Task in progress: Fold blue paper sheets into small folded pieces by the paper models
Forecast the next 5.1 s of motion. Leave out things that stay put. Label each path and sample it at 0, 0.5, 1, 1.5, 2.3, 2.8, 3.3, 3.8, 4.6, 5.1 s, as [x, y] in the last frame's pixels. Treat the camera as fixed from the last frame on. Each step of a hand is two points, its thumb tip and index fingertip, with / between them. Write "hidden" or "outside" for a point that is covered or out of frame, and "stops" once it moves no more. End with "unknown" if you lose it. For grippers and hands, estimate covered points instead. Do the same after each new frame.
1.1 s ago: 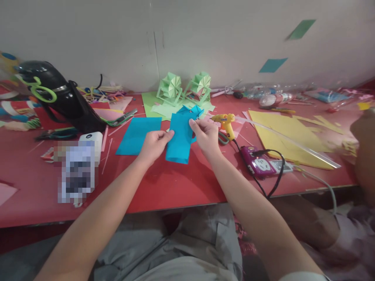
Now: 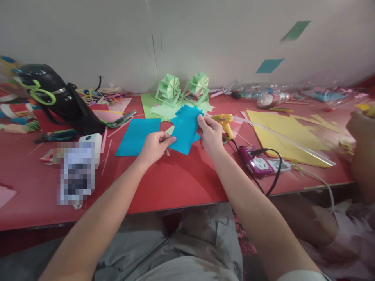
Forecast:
blue paper sheet: [185, 133] [176, 143] [171, 152] [173, 147] [159, 146] [163, 152] [168, 140] [167, 145] [157, 140] [175, 131]
left hand: [179, 138]/[172, 145] [166, 137]/[164, 140] [173, 140]/[171, 145] [168, 139]/[166, 143] [155, 136]/[154, 140] [166, 140]/[169, 141] [146, 136]/[146, 138] [162, 132]/[161, 134] [147, 126]/[148, 128] [162, 130]/[161, 131]
right hand: [199, 113]/[198, 126] [183, 129]/[184, 129] [174, 137]/[176, 140] [179, 133]/[181, 138] [185, 135]/[185, 138] [174, 141]/[171, 143] [184, 131]/[182, 134] [180, 134]/[179, 137] [186, 138]/[187, 141] [183, 128]/[187, 131]

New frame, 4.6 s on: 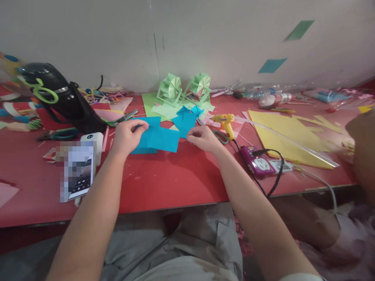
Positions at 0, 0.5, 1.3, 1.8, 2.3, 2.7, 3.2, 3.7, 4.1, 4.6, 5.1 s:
blue paper sheet: [158, 139] [176, 130] [173, 140] [171, 144] [173, 145] [173, 146] [174, 146] [174, 145] [174, 146] [178, 155] [178, 154]
left hand: [148, 125]/[149, 127] [163, 130]/[162, 130] [171, 135]/[170, 129] [172, 137]/[171, 129] [173, 134]/[169, 133] [174, 135]/[169, 136] [175, 136]/[169, 137] [171, 135]/[170, 135] [173, 141]/[172, 136] [176, 148]/[175, 132] [174, 147]/[174, 134]
right hand: [187, 137]/[188, 141] [184, 127]/[188, 131] [176, 137]/[175, 136] [180, 134]/[173, 132] [174, 139]/[172, 133] [175, 140]/[173, 136] [175, 140]/[173, 136] [175, 140]/[174, 135] [175, 141]/[173, 136] [172, 140]/[176, 143] [174, 138]/[178, 142]

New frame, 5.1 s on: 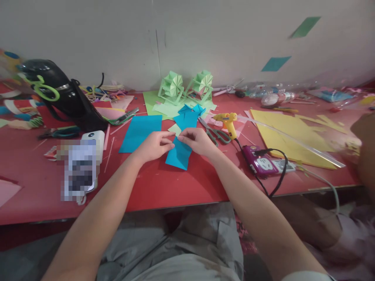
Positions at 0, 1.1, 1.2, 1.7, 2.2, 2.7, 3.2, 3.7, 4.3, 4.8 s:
blue paper sheet: [179, 153] [178, 144] [178, 144] [179, 143] [176, 140] [175, 137] [175, 136] [176, 140] [173, 140] [174, 142]
left hand: [175, 145]/[176, 133] [178, 145]/[178, 142] [178, 146]/[178, 143] [177, 141]/[176, 141] [174, 137]/[175, 134] [175, 135]/[173, 133] [174, 134]/[174, 136] [175, 136]/[172, 138] [173, 127]/[173, 132] [173, 129]/[173, 132]
right hand: [176, 137]/[180, 141] [175, 139]/[177, 140] [176, 139]/[178, 140] [176, 138]/[176, 135] [177, 136]/[181, 135] [179, 134]/[182, 135] [179, 135]/[182, 136] [179, 135]/[182, 136] [179, 132]/[178, 130] [177, 136]/[178, 136]

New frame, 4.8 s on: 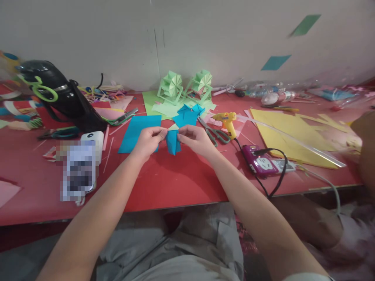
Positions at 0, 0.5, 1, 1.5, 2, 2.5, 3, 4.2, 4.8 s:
blue paper sheet: [173, 142] [172, 143] [172, 144] [171, 146] [170, 148] [168, 149] [171, 147] [174, 142] [177, 140]
left hand: [172, 129]/[172, 132] [174, 131]/[173, 127] [174, 134]/[172, 131] [176, 136]/[173, 135] [175, 135]/[171, 138] [173, 135]/[168, 139] [171, 132]/[168, 134] [173, 136]/[173, 135] [178, 135]/[174, 137]
right hand: [176, 136]/[177, 136] [178, 133]/[185, 138] unknown

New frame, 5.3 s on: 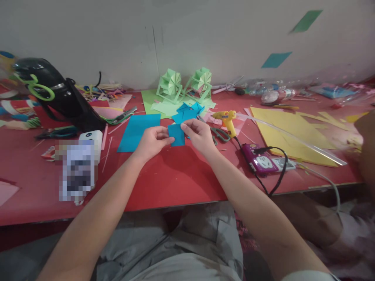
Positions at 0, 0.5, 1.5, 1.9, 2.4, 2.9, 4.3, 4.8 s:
blue paper sheet: [176, 135] [177, 133] [171, 139] [169, 140] [173, 131] [172, 129] [169, 132] [171, 139]
left hand: [178, 139]/[171, 137] [180, 135]/[172, 142] [171, 130]/[166, 137] [170, 130]/[165, 137] [172, 128]/[168, 135] [172, 131]/[165, 135] [169, 132]/[168, 131] [171, 137]/[169, 123]
right hand: [181, 124]/[182, 129] [183, 123]/[185, 127] [177, 131]/[179, 135] [174, 134]/[179, 138] [173, 135]/[181, 142] [172, 135]/[180, 143] [176, 136]/[181, 138] [171, 143]/[168, 128]

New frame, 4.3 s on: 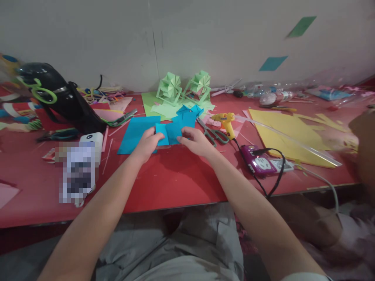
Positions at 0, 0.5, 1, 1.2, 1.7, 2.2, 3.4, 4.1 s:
blue paper sheet: [168, 134] [171, 141] [168, 145] [172, 141] [172, 143] stops
right hand: [176, 138]/[180, 140] [171, 145]/[168, 130] [176, 134]/[177, 136] [181, 125]/[187, 137] [178, 130]/[185, 130] [182, 132]/[184, 127] [178, 133]/[181, 135] [171, 142]/[174, 143]

